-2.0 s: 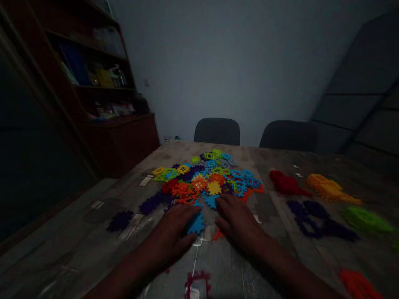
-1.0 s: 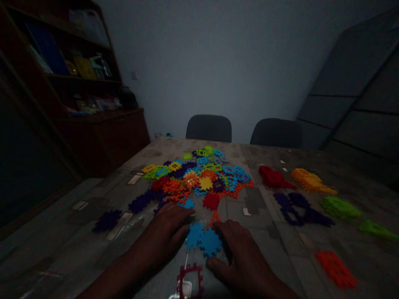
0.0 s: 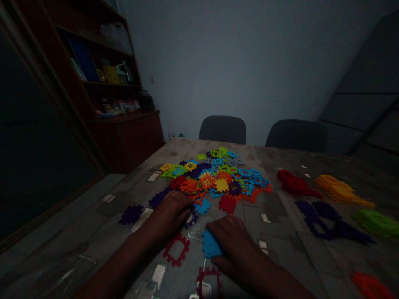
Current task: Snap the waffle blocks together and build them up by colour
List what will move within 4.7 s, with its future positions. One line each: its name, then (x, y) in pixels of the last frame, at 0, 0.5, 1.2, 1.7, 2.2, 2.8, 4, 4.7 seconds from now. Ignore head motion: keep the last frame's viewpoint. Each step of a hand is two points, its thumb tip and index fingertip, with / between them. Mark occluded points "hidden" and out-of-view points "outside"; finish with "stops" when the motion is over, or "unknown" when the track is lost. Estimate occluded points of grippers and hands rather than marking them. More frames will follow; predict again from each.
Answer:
solid light blue square block: (213, 243) (221, 252) (221, 252) (214, 281) (214, 277) (218, 278) (224, 258) (225, 254)
light blue gear block: (202, 207) (205, 208) (227, 254) (225, 251) (230, 254) (232, 254) hidden hidden
light blue square frame block: (244, 199) (244, 199) (253, 202) (269, 231) (267, 231) (270, 231) (276, 232) (274, 232)
left hand: (190, 209)/(196, 209) (196, 215)/(214, 207) (213, 257)/(235, 228) outside/(228, 259) (214, 289)/(229, 257) (220, 289)/(241, 270) (224, 276)/(233, 232) (218, 267)/(234, 233)
right hand: (214, 261)/(203, 229) (243, 225)/(233, 216) (252, 208)/(250, 193) (267, 240)/(262, 219) (280, 248)/(269, 218) (271, 242)/(262, 220) (279, 245)/(270, 223) (277, 225)/(270, 207)

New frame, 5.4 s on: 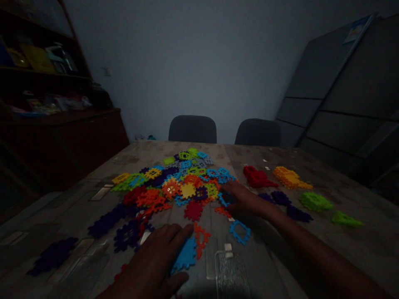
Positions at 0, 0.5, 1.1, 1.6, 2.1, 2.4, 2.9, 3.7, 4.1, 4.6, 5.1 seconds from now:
solid light blue square block: (184, 252) (187, 252) (184, 250) (184, 254) (184, 252) (187, 249) (187, 254) (188, 261) stops
light blue square frame block: (239, 232) (239, 232) (239, 232) (243, 232) (242, 232) (256, 242) (258, 269) (256, 273) stops
light blue square block with round hole: (225, 199) (238, 221) (248, 216) (242, 228) (242, 229) (256, 239) (260, 267) (258, 270) (259, 270) (258, 272) (268, 263)
left hand: (178, 272)/(195, 231) (184, 265)/(195, 228) (181, 261)/(193, 228) (183, 265)/(193, 229) (181, 260)/(192, 225) (184, 258)/(192, 222) unknown
right hand: (229, 208)/(220, 197) (241, 231)/(236, 208) (251, 230)/(241, 199) (248, 248)/(234, 212) (244, 244)/(234, 212) (262, 259)/(244, 214) (262, 293)/(242, 237) (264, 295)/(241, 245) (265, 295)/(243, 245) (264, 294)/(242, 247) (271, 279)/(255, 234)

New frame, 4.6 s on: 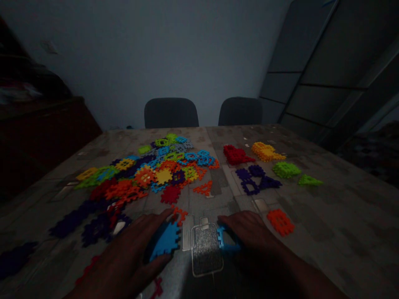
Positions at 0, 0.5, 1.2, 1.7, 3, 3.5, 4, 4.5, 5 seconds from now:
light blue square block with round hole: (228, 237) (236, 228) (230, 236) (229, 235) (237, 223) (230, 237) stops
right hand: (236, 252)/(217, 219) (242, 240)/(228, 206) (235, 250)/(220, 215) (235, 249)/(220, 214) (241, 234)/(234, 202) (236, 251)/(222, 218) (228, 251)/(219, 220) (241, 260)/(218, 229) (234, 249)/(220, 213)

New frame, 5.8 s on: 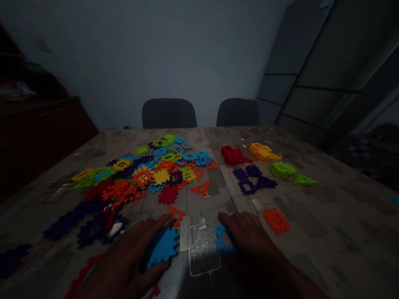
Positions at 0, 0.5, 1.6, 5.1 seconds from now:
solid light blue square block: (163, 247) (209, 230) (310, 204) (306, 206)
light blue square frame block: (226, 240) (288, 206) (316, 199) (319, 206)
light blue square block with round hole: (226, 238) (289, 204) (318, 198) (319, 204)
left hand: (160, 256)/(168, 218) (211, 239)/(220, 202) (313, 213)/(306, 188) (85, 196)/(92, 185)
right hand: (231, 252)/(218, 215) (284, 211)/(282, 182) (316, 206)/(316, 185) unknown

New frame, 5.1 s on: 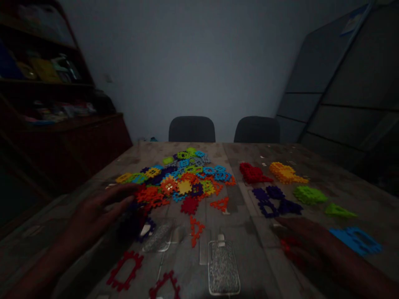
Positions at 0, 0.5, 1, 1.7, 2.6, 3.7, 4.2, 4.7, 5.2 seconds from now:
orange triangle block: (196, 229) (197, 233) (200, 241) (195, 243) (199, 244) (197, 241) (195, 245) stops
orange triangle block: (221, 203) (221, 203) (214, 225) (220, 235) hidden (197, 233) hidden hidden hidden
left hand: (134, 196)/(136, 188) (181, 235)/(199, 225) (191, 247)/(194, 245) (159, 206)/(165, 199) (190, 243)/(195, 220) (189, 234)/(189, 232) (182, 235)/(189, 224) (195, 248)/(202, 237) (185, 234)/(192, 213)

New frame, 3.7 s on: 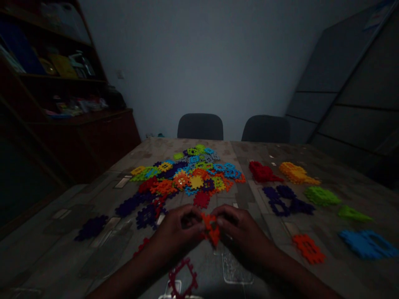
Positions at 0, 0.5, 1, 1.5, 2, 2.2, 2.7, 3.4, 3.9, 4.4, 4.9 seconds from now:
orange triangle block: (212, 232) (208, 237) (210, 237) (208, 236) (204, 236) (206, 236) (204, 240) (204, 241) (294, 221) (333, 244) (323, 242)
orange triangle block: hidden hidden (232, 221) (232, 218) (205, 231) (207, 232) (204, 237) (204, 239) (294, 218) (333, 241) (323, 240)
left hand: (205, 225)/(203, 223) (196, 226)/(201, 217) (208, 239)/(215, 230) (199, 225)/(205, 207) (191, 215)/(199, 207) (191, 216)/(198, 209) (191, 215)/(198, 208) (192, 215)/(199, 211) (193, 215)/(197, 210) (196, 216)/(200, 211) (195, 217)/(200, 213)
right hand: (215, 220)/(211, 223) (217, 217)/(209, 213) (236, 227)/(232, 217) (234, 225)/(228, 209) (211, 244)/(203, 230) (212, 243)/(205, 225) (212, 242)/(201, 234) (210, 246)/(200, 232) (297, 226)/(286, 210) (334, 247)/(322, 233) (329, 245)/(313, 232)

